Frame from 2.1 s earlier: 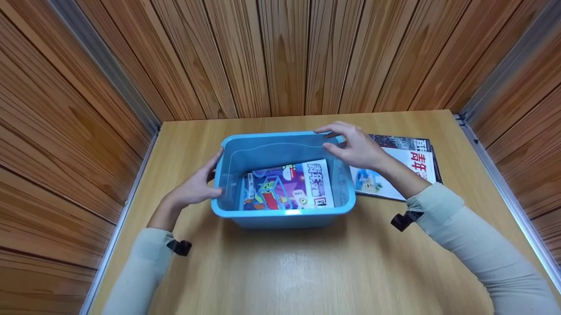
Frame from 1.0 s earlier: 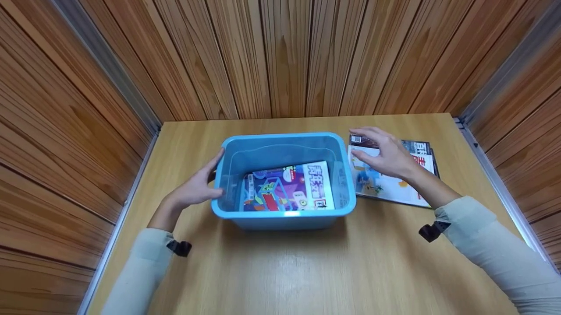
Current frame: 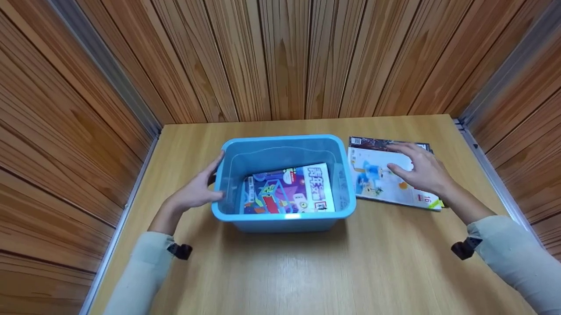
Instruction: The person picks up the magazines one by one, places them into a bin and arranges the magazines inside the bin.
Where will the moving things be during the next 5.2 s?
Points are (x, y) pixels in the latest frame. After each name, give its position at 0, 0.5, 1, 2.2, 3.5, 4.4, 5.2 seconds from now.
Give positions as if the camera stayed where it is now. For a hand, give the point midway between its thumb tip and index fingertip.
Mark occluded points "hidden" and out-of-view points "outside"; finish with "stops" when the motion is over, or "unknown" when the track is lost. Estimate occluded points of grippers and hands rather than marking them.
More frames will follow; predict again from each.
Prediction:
right hand: (392, 158) (406, 162) (407, 164) (415, 168) (414, 171) (413, 177) (413, 179)

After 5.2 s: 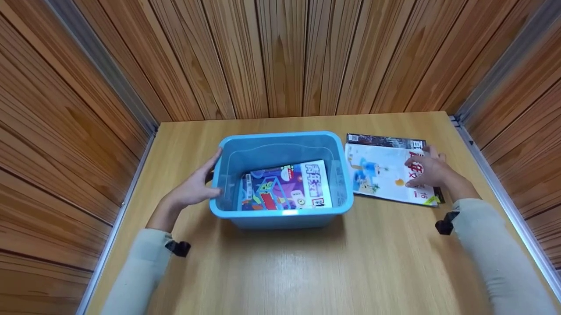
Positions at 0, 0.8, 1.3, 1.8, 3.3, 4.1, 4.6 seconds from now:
white magazine with red title: (390, 174) (380, 176) (380, 176) (381, 175) (383, 165) (385, 160) (388, 153)
right hand: (409, 175) (417, 154) (415, 157) (411, 160) (407, 158) (411, 155) (418, 148)

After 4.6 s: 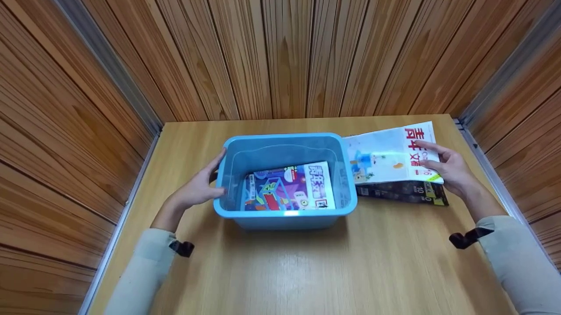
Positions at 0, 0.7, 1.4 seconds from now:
white magazine with red title: (392, 155) (401, 129) hidden
right hand: (422, 151) (439, 126) unknown

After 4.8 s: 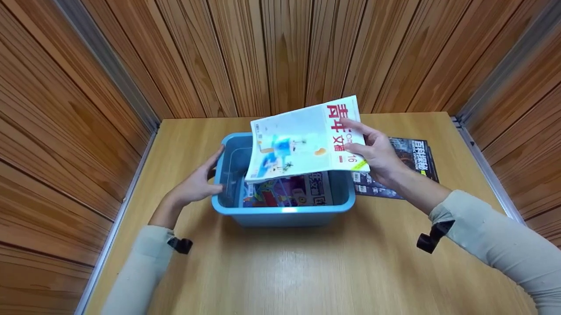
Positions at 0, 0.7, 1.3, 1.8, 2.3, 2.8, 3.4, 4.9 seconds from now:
white magazine with red title: (305, 142) (289, 158) (279, 163) (279, 171) (277, 172) (278, 176) (282, 180) (287, 186)
right hand: (345, 132) (325, 145) (312, 151) (309, 158) (299, 159) (298, 165) (304, 172) (314, 155)

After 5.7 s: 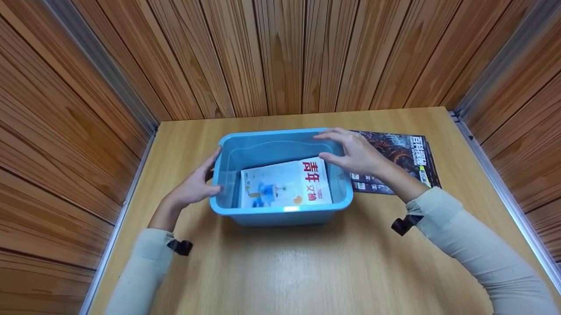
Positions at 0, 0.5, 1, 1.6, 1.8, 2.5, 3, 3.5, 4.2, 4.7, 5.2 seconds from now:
dark magazine with monster cover: (397, 157) (397, 157) (397, 157) (397, 157) (397, 157) (397, 157) (397, 157) (397, 157) (397, 157) (397, 157) (384, 159)
right hand: (322, 147) (336, 144) (355, 142) (378, 147) (385, 149) (406, 147) (413, 143) (418, 145) (420, 154) (415, 162) (416, 162)

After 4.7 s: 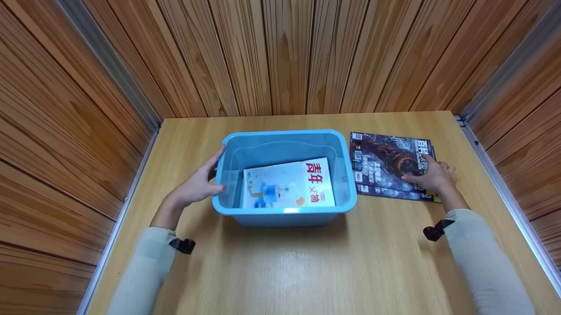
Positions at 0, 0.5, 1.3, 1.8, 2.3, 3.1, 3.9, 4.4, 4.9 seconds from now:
dark magazine with monster cover: (394, 165) (395, 165) (396, 168) (400, 168) (397, 166) (394, 166) (395, 157) (396, 151) hidden
right hand: (420, 166) (421, 166) (428, 165) (430, 165) (430, 165) (425, 161) (425, 151) (426, 148) unknown

